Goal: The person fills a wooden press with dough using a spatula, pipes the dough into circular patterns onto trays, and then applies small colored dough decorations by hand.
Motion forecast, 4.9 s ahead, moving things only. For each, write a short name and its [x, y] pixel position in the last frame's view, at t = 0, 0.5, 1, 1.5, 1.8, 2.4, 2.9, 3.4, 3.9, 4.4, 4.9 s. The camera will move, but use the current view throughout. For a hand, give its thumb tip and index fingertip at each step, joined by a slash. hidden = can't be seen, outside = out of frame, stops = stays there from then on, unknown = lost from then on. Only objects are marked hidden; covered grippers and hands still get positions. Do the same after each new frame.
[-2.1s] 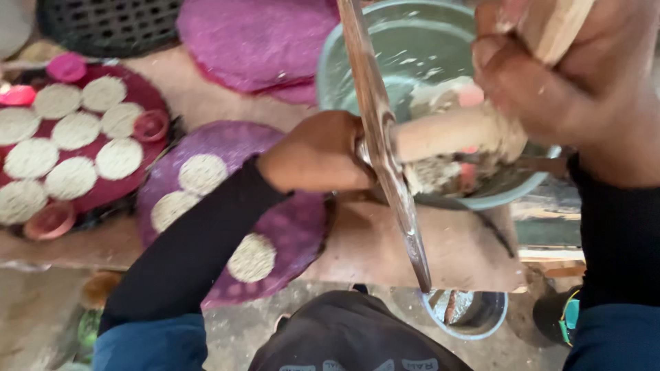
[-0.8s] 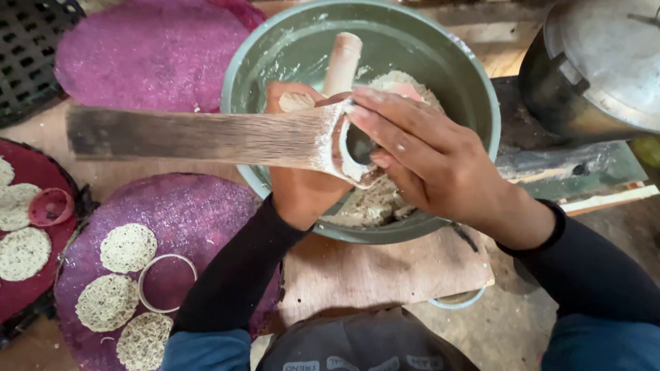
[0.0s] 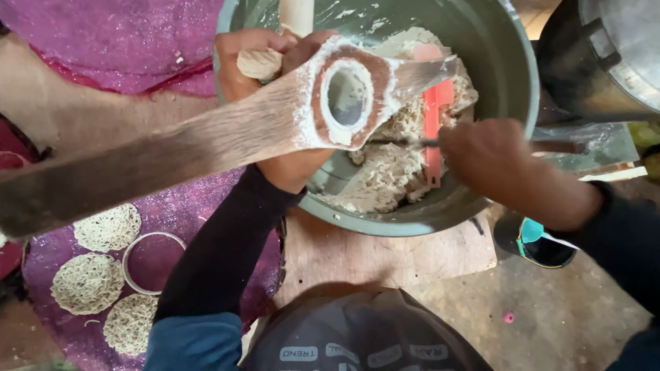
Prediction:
dark wooden press body with metal barrel: [335, 98] [339, 108] [327, 100] [310, 93] [319, 90] [328, 105] [348, 101] [331, 68] [327, 74] [303, 39] [20, 85]
light wooden plunger with handle: [289, 46] [284, 56] [282, 52] [289, 40] [290, 41] [300, 50] [294, 29] [289, 10] [292, 18] outside [289, 89]
long knife with wooden handle: [454, 144] [467, 161] [446, 198] [478, 167] [447, 189] [508, 178] [458, 148] [499, 118] [461, 132] [404, 129] [443, 122]
left hand: [354, 82]/[315, 53] [357, 83]/[324, 51] [359, 101]/[308, 59] [343, 95]/[297, 60] [347, 95]/[294, 56] [347, 107]/[315, 70] [362, 133]/[350, 88] [331, 80]/[310, 43] [337, 75]/[315, 51] [317, 47]/[282, 23] [82, 65]/[84, 22]
right hand: [451, 149]/[454, 142] [441, 178]/[433, 166] [443, 211]/[419, 193] [473, 176]/[462, 169] [422, 194]/[419, 190] [537, 189]/[515, 168] [449, 154]/[444, 135] [543, 157]/[549, 131] [477, 149]/[476, 127] [423, 160]/[428, 134] [435, 146]/[428, 141]

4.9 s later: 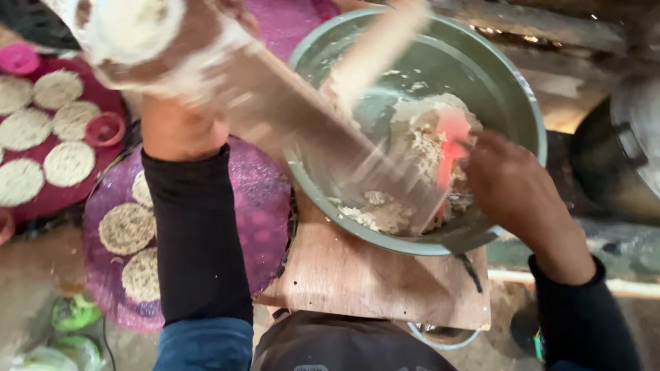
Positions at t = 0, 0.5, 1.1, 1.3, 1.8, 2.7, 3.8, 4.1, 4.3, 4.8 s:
dark wooden press body with metal barrel: [165, 41] [101, 171] [189, 257] [208, 260] [214, 190] [168, 232] [160, 214] [168, 208] [163, 202] [117, 212]
light wooden plunger with handle: [345, 88] [362, 210] [272, 225] [236, 233] [290, 155] [200, 213] [201, 199] [208, 195] [208, 188] [183, 190]
long knife with wooden handle: [464, 149] [499, 146] stops
left hand: [210, 36]/[216, 11] [170, 176]/[155, 133] [215, 267]/[198, 236] [234, 266]/[225, 255] [102, 170]/[121, 162] [69, 233]/[4, 192] [25, 176]/[48, 181] [32, 169]/[57, 176] outside/[45, 165] [196, 216]/[171, 183]
right hand: [454, 169]/[448, 165] [349, 188]/[349, 153] [263, 283]/[271, 164] [240, 299]/[234, 186] [318, 189]/[313, 201] [272, 200]/[290, 228] [249, 203]/[290, 215] [259, 199]/[293, 208] [264, 195]/[284, 193] [224, 219]/[220, 213]

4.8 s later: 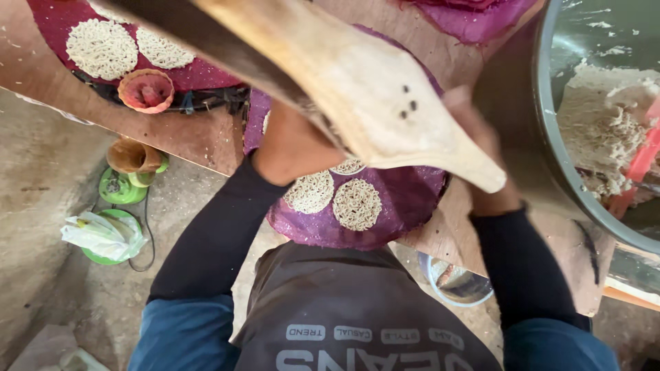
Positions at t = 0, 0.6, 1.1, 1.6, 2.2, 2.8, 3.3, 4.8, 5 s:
dark wooden press body with metal barrel: [299, 98] [206, 84] [226, 73] [464, 123] outside [616, 82] [623, 123] [508, 135] [505, 124]
light wooden plunger with handle: [376, 103] [317, 100] [331, 96] [537, 188] outside outside outside [539, 65] [541, 62]
long knife with wooden handle: [648, 188] [648, 188] [648, 188] [648, 188] [648, 188] [648, 188] hidden [630, 206] outside
white ring mold: [346, 163] [350, 160] [410, 186] [397, 190] [382, 195] stops
left hand: [375, 137]/[366, 90] [343, 138]/[330, 91] [356, 137]/[355, 105] [539, 182]/[598, 153] [611, 127]/[625, 94] [595, 122]/[622, 96] outside [532, 71]/[527, 123] [540, 56]/[529, 106]
right hand: [412, 153]/[384, 142] [350, 180]/[354, 134] [413, 223]/[424, 161] outside outside outside outside [571, 221]/[541, 198] [606, 207]/[576, 188]

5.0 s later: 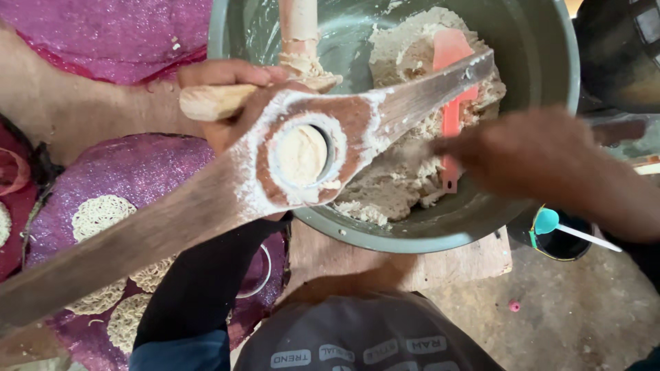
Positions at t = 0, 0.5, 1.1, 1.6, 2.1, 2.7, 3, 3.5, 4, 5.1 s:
dark wooden press body with metal barrel: [301, 153] [307, 165] [315, 162] [306, 156] [314, 165] [320, 160] [313, 173] [311, 178] [311, 147] [361, 115]
light wooden plunger with handle: [289, 77] [296, 84] [300, 82] [289, 77] [299, 79] [293, 83] [295, 91] [294, 92] [296, 71] [327, 49]
long knife with wooden handle: [485, 144] [464, 204] [457, 227] [447, 170] [451, 212] [476, 179] [470, 190] [461, 184] [447, 204] [453, 78]
left hand: [276, 81]/[319, 114] [279, 81]/[316, 99] [294, 91]/[326, 124] [282, 89]/[313, 126] [291, 84]/[317, 109] [290, 96]/[311, 121] [285, 95]/[310, 111] [287, 110]/[316, 119] [300, 88]/[331, 107] [385, 113]/[337, 66]
right hand: [454, 160]/[426, 149] [462, 211]/[431, 197] [514, 254]/[474, 219] [436, 189]/[399, 159] [452, 234]/[418, 203] [456, 198]/[426, 170] [449, 195]/[409, 175] [440, 195]/[409, 179] [460, 220]/[435, 193] [482, 180]/[493, 125]

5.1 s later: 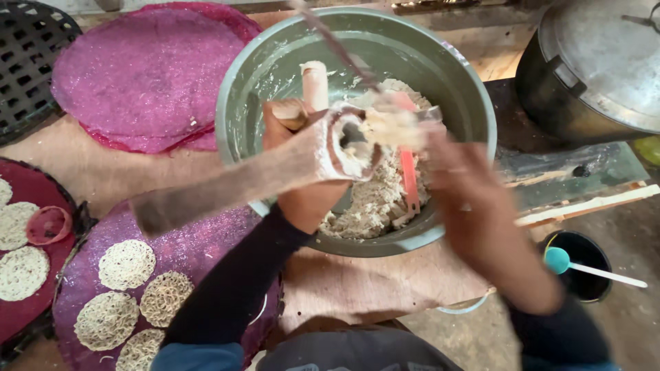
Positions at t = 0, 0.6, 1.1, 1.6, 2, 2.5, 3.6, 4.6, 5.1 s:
dark wooden press body with metal barrel: [340, 144] [330, 113] [369, 135] [347, 109] [174, 77] [53, 255] [279, 301] [303, 214] [302, 218]
light wooden plunger with handle: [309, 98] [297, 76] [320, 76] [300, 68] [282, 107] [273, 284] [310, 295] [357, 210] [354, 217]
long knife with wooden handle: [387, 103] [418, 162] [434, 145] [436, 145] [474, 187] [425, 133] stops
round tray with purple mesh liner: [167, 283] [167, 283] [167, 283] [167, 283] [167, 283] [167, 283] [167, 283] [214, 246] [234, 258]
left hand: [360, 142]/[317, 109] [351, 117]/[306, 81] [367, 111]/[340, 88] [360, 119]/[320, 86] [251, 97]/[204, 67] [87, 189]/[96, 159] [300, 314]/[283, 300] [287, 318]/[293, 315] [189, 340]/[193, 334]
right hand: [443, 186]/[434, 138] [448, 206]/[443, 175] [496, 177]/[457, 142] [480, 211]/[479, 180] [491, 208]/[490, 193] [338, 208]/[312, 200] [324, 356]/[304, 246] [380, 285]/[334, 236] [378, 287]/[343, 241]

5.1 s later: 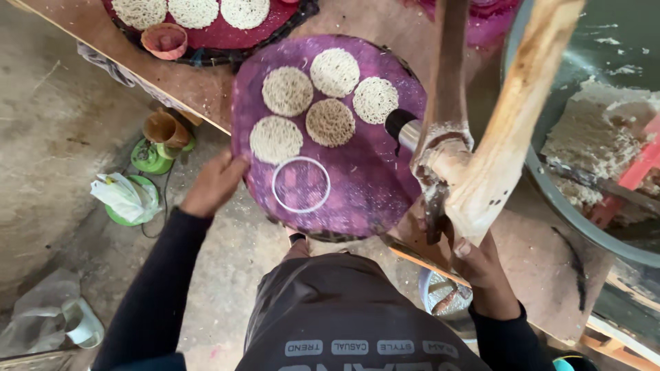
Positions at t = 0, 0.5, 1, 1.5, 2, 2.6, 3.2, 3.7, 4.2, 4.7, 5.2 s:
dark wooden press body with metal barrel: [438, 144] [301, 129] [280, 149] [279, 153] [232, 124] [250, 129] [259, 115] [150, 105] [150, 114] [247, 93] [362, 144]
light wooden plunger with handle: [485, 180] [360, 131] [317, 128] [312, 133] [289, 122] [302, 128] [314, 118] [231, 95] [217, 96] [297, 128] [454, 119]
white ring mold: [301, 184] [301, 184] [301, 184] [301, 184] [301, 184] [301, 184] [301, 184] [292, 165] [348, 156] hidden hidden
round tray with purple mesh liner: [330, 134] [323, 110] stops
left hand: [245, 161]/[247, 161] [167, 15]/outside [135, 57]/[166, 59] [164, 77]/[182, 83] [136, 58]/[150, 73] [159, 56]/[175, 73] [302, 151]/[295, 94] [271, 129]/[252, 100] [268, 131]/[250, 103] [324, 148]/[312, 101] [356, 133]/[365, 113]
right hand: [459, 247]/[441, 194] [421, 193]/[394, 173] [385, 141]/[377, 161] [371, 147]/[383, 187] [342, 150]/[359, 157] [352, 155]/[366, 164] [369, 140]/[351, 165] [289, 189]/[304, 137] [336, 179]/[360, 123] [464, 110]/[463, 80] [474, 47]/[497, 1]

